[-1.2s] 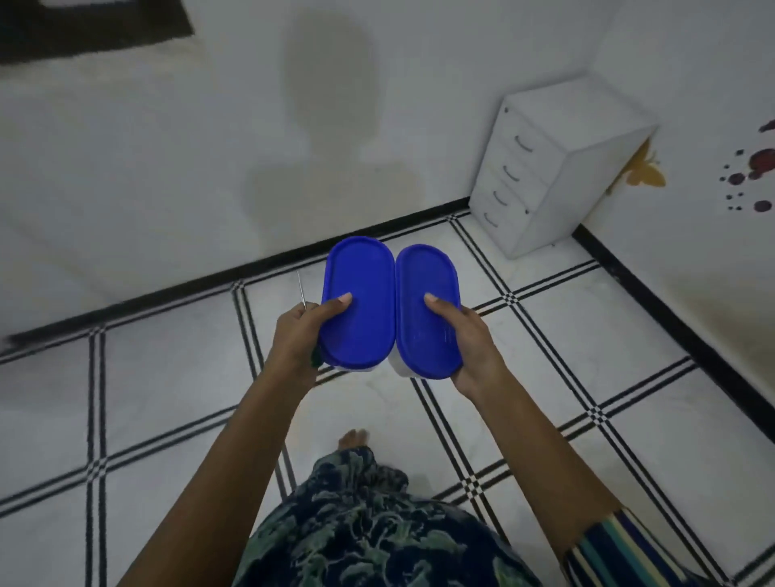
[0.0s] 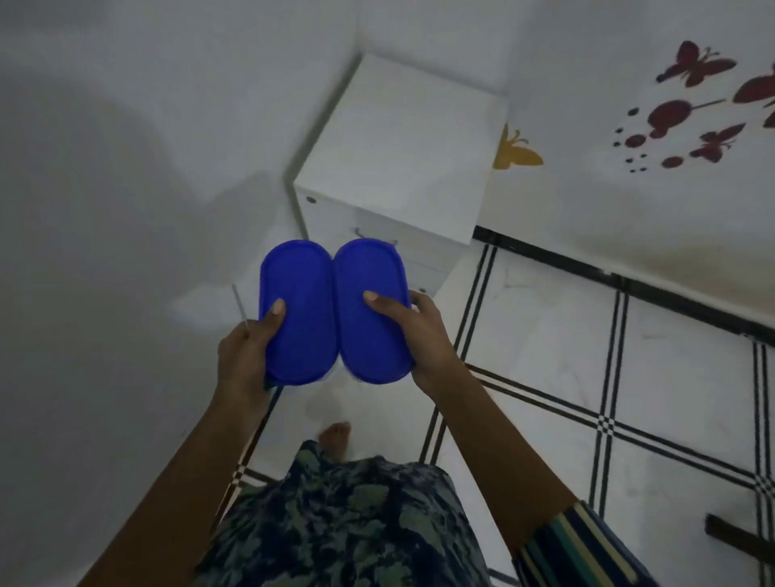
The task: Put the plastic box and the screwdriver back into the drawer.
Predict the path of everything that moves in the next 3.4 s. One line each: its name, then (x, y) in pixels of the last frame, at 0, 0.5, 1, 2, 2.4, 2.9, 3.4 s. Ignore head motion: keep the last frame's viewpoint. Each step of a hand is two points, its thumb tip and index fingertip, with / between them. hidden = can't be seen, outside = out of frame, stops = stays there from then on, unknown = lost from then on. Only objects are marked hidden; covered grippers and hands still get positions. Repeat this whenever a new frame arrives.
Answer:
plastic box with blue lid: (299, 312) (327, 266) (301, 244) (301, 240) (357, 245) stops
plastic box with blue lid: (373, 310) (373, 263) (372, 283) (371, 285) (397, 263) (398, 268) (397, 254)
screwdriver with green handle: (247, 324) (297, 269) (274, 249) (270, 266) (329, 232) (322, 245) (331, 228)
white drawer with metal handle: (378, 231) (378, 231) (378, 231) (378, 231) (378, 231) (378, 231) (364, 267)
left hand: (282, 303)/(279, 327) (315, 261)/(313, 279) (293, 237)/(290, 258) (296, 223)/(292, 233) (356, 234)/(344, 247) (338, 235)/(322, 256) (352, 259)/(340, 236)
right hand: (367, 296)/(388, 291) (367, 252)/(384, 245) (357, 283)/(378, 242) (374, 268)/(367, 277) (410, 256)/(408, 258) (397, 271)/(410, 272) (375, 274)/(403, 258)

